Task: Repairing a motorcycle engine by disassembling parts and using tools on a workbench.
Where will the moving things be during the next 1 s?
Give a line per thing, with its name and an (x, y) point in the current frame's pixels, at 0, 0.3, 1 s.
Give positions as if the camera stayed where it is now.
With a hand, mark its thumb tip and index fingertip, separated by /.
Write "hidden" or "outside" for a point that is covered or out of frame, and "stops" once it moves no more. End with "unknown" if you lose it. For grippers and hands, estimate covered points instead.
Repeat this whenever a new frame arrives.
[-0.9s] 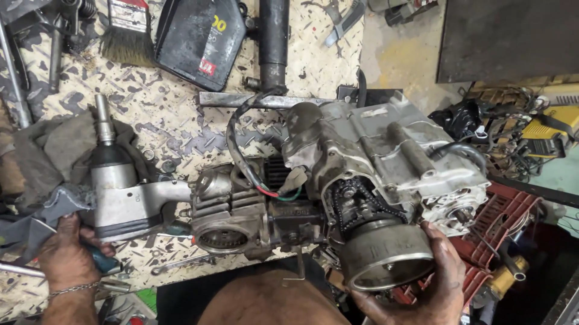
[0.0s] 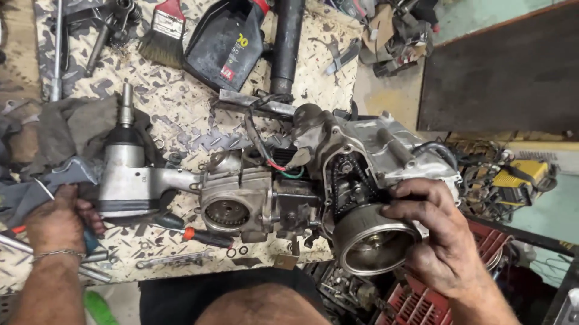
motorcycle engine: (330, 176) (328, 178) (321, 187)
right hand: (419, 254)/(389, 213) (427, 251)/(396, 218) (467, 260)/(392, 219)

